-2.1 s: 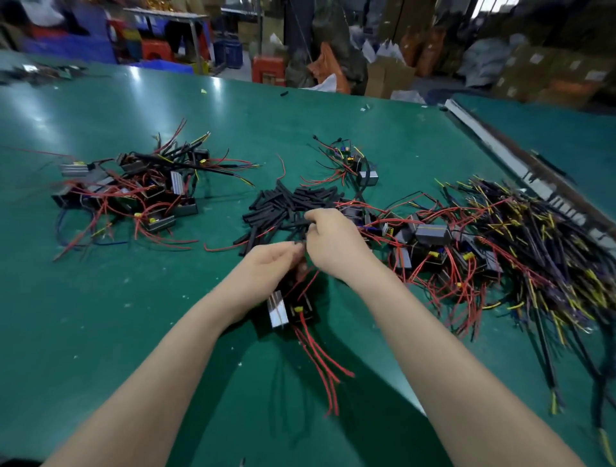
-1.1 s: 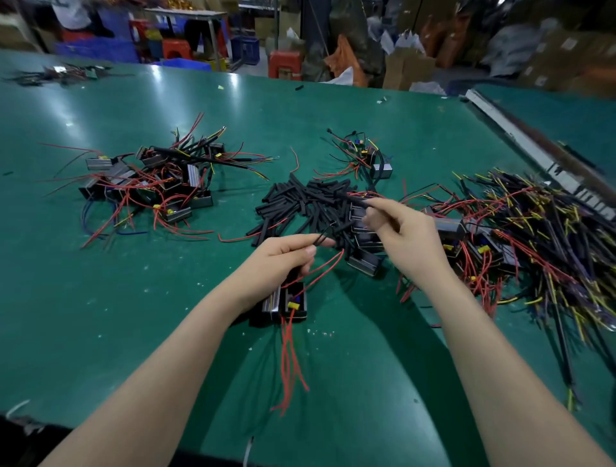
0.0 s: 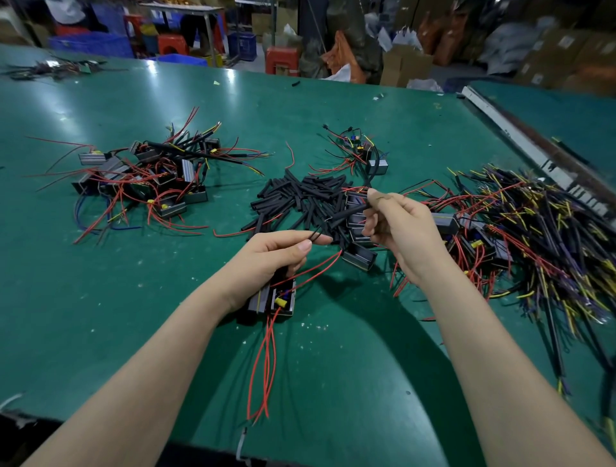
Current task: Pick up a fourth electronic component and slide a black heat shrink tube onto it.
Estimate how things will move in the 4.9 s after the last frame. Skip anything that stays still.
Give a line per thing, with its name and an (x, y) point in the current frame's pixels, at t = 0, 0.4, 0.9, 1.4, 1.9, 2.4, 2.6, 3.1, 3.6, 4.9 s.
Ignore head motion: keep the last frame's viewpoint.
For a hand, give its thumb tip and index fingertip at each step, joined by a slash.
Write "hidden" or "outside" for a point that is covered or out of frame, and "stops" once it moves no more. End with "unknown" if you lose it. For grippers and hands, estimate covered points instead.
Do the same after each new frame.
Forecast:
silver electronic module with red and black wires: (272, 299) (271, 298) (271, 298) (272, 303) (273, 305) (280, 298) (284, 295) (285, 288) (289, 289) (273, 301)
black heat shrink tube: (348, 212) (350, 206) (341, 211) (337, 223) (338, 214) (333, 219) (329, 220) (311, 229) (296, 258) (288, 251)
left hand: (311, 245)/(332, 242) (310, 244)/(330, 241) (312, 244)/(332, 240) (314, 249)/(323, 267) (309, 248)/(314, 265) (310, 254)/(311, 264) (306, 263)/(308, 257) (304, 248)/(306, 237) (299, 247)/(296, 260) (318, 261)/(301, 246)
right hand: (367, 190)/(368, 209) (370, 186)/(369, 208) (360, 188)/(360, 209) (352, 185)/(347, 203) (342, 199)/(337, 202) (333, 205)/(333, 201) (326, 211)/(327, 204) (324, 208)/(320, 210) (338, 201)/(331, 215) (318, 210)/(301, 206)

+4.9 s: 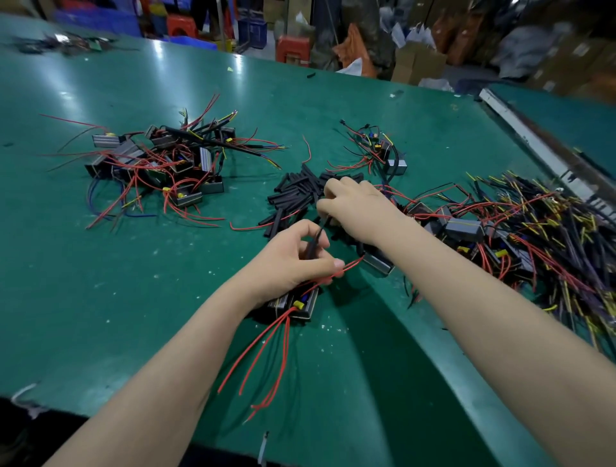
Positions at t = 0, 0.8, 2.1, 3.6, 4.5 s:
silver electronic module with red and black wires: (294, 301) (310, 301) (313, 301) (309, 299) (336, 303)
black heat shrink tube: (311, 250) (314, 245) (315, 245) (310, 241) (329, 248)
left hand: (341, 263)/(324, 246) (346, 255)/(321, 240) (346, 254)/(322, 242) (346, 250)/(318, 240) (355, 273)/(340, 241)
right hand: (338, 209)/(321, 203) (411, 204)/(420, 194) (411, 208)/(419, 206) (387, 215)/(404, 195) (374, 225)/(411, 199)

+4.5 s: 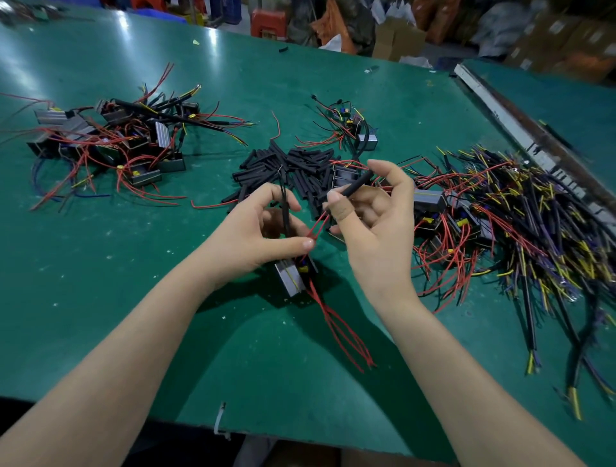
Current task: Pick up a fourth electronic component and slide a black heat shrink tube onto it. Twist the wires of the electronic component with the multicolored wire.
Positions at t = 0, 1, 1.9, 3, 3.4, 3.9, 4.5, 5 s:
silver electronic module with red and black wires: (295, 274) (298, 268) (404, 305) (425, 328) (420, 320) (412, 322) (415, 322) (411, 313)
black heat shrink tube: (286, 220) (289, 222) (420, 268) hidden hidden hidden hidden (412, 276)
black heat shrink tube: (353, 186) (317, 226) (431, 275) hidden hidden hidden hidden (435, 273)
black-sleeved yellow and purple wire with ring terminal: hidden hidden hidden (575, 279) (516, 202) (516, 216) (526, 222) (536, 214)
left hand: (313, 244)/(297, 212) (313, 251)/(307, 212) (454, 199)/(464, 213) (464, 264)/(481, 268) (451, 240)/(477, 262) (460, 277)/(460, 264) (460, 272)/(468, 262) (436, 230)/(457, 252)
right hand: (330, 194)/(365, 165) (329, 191)/(325, 191) (471, 210)/(483, 205) (610, 253)/outside (540, 180)/(560, 158) (535, 202)/(561, 187) (552, 206)/(583, 200) (485, 215)/(469, 211)

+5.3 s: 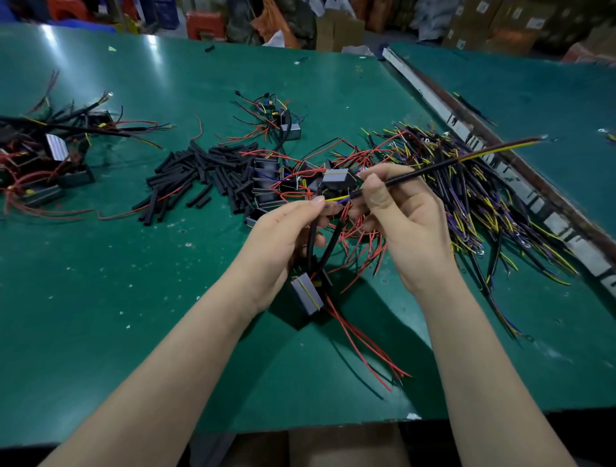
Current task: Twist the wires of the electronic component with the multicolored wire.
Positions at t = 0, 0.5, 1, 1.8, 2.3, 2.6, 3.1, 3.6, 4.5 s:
silver electronic module with red and black wires: (310, 291) (305, 289) (301, 290) (298, 291) (295, 289) (291, 290) (295, 288) stops
black heat shrink tube: (311, 246) (305, 250) (300, 254) (297, 255) (296, 254) (289, 257) (293, 255) (299, 257) hidden
black heat shrink tube: (330, 246) (321, 246) (316, 245) (304, 254) hidden hidden hidden hidden (300, 254)
black-sleeved yellow and purple wire with ring terminal: (424, 170) (411, 181) (427, 172) (436, 170) (416, 185) (405, 198) (407, 193) (397, 204) (404, 216)
left hand: (322, 197)/(344, 208) (314, 192)/(332, 209) (326, 206)/(329, 202) (319, 195)/(330, 206) (313, 197)/(320, 202) (313, 195)/(319, 201) (312, 197)/(322, 203) stops
right hand: (366, 177)/(364, 177) (354, 182)/(351, 176) (370, 177)/(372, 167) (380, 170)/(384, 165) (352, 191)/(357, 181) (350, 194)/(349, 189) (350, 206)/(342, 196) (346, 210)/(343, 205) (340, 196)/(331, 189)

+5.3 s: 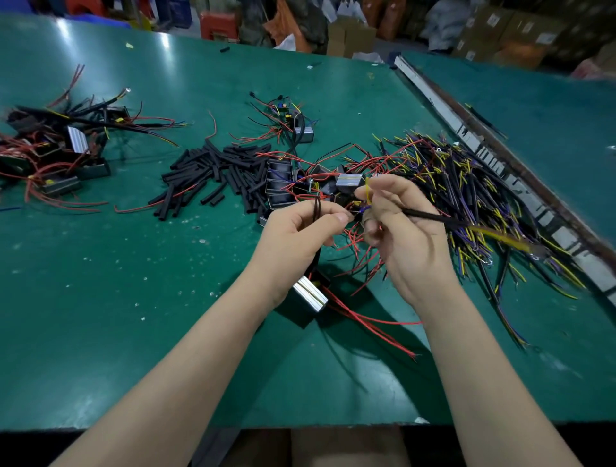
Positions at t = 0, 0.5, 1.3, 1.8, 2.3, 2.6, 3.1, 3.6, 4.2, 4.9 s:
silver electronic module with red and black wires: (311, 292) (312, 293) (314, 290) (318, 297) (316, 294) (314, 293) (310, 293) (301, 302) (294, 302) (312, 300)
black heat shrink tube: (316, 260) (320, 255) (322, 260) (326, 262) (330, 263) (329, 263) (320, 258) hidden hidden hidden
black-sleeved yellow and purple wire with ring terminal: (433, 218) (430, 238) (437, 233) (439, 233) (439, 233) (436, 235) (428, 241) (400, 257) (452, 218) (414, 184)
left hand: (341, 216)/(350, 218) (332, 208)/(343, 214) (329, 206)/(362, 214) (357, 225)/(350, 184) (343, 208)/(357, 199) (351, 214)/(360, 198) (340, 212)/(350, 205) (346, 239)/(347, 240) (353, 237)/(357, 242) (332, 204)/(335, 211)
right hand: (374, 200)/(367, 186) (365, 194)/(349, 184) (375, 199)/(390, 181) (372, 201)/(395, 185) (369, 203)/(392, 183) (365, 205)/(387, 183) (362, 205)/(387, 181) (343, 220)/(364, 194) (369, 213)/(378, 190) (344, 208)/(361, 205)

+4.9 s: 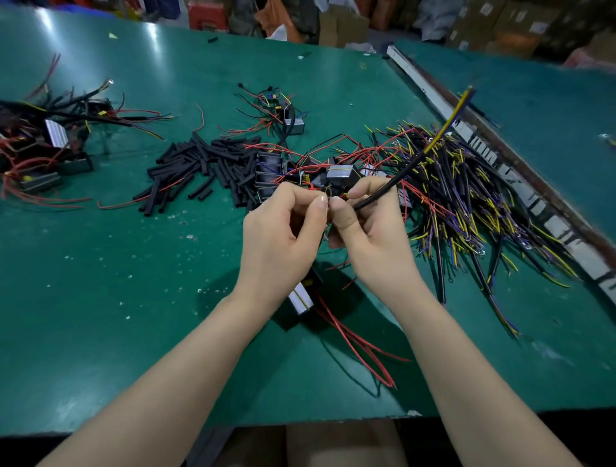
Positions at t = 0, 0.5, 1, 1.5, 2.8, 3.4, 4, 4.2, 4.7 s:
silver electronic module with red and black wires: (302, 295) (305, 294) (304, 299) (310, 307) (282, 306) (305, 296) (300, 306) stops
black heat shrink tube: hidden hidden hidden (311, 262) hidden (302, 252) hidden hidden hidden
black-sleeved yellow and purple wire with ring terminal: (404, 173) (383, 204) (405, 235) (441, 170) (332, 189) (395, 153) (377, 150) (386, 149) (382, 152)
left hand: (320, 195)/(324, 203) (316, 199)/(312, 208) (339, 217)/(341, 228) (345, 213)/(353, 219) (331, 230)/(326, 239) (319, 198)/(330, 202) (322, 213)/(330, 220) (327, 211)/(336, 219) (335, 223)/(337, 223)
right hand: (334, 200)/(351, 197) (335, 205)/(337, 206) (352, 200)/(343, 199) (355, 195)/(354, 188) (334, 219)/(331, 198) (344, 199)/(356, 196) (337, 206)/(348, 196) (345, 204)/(355, 193) (345, 207)/(358, 188)

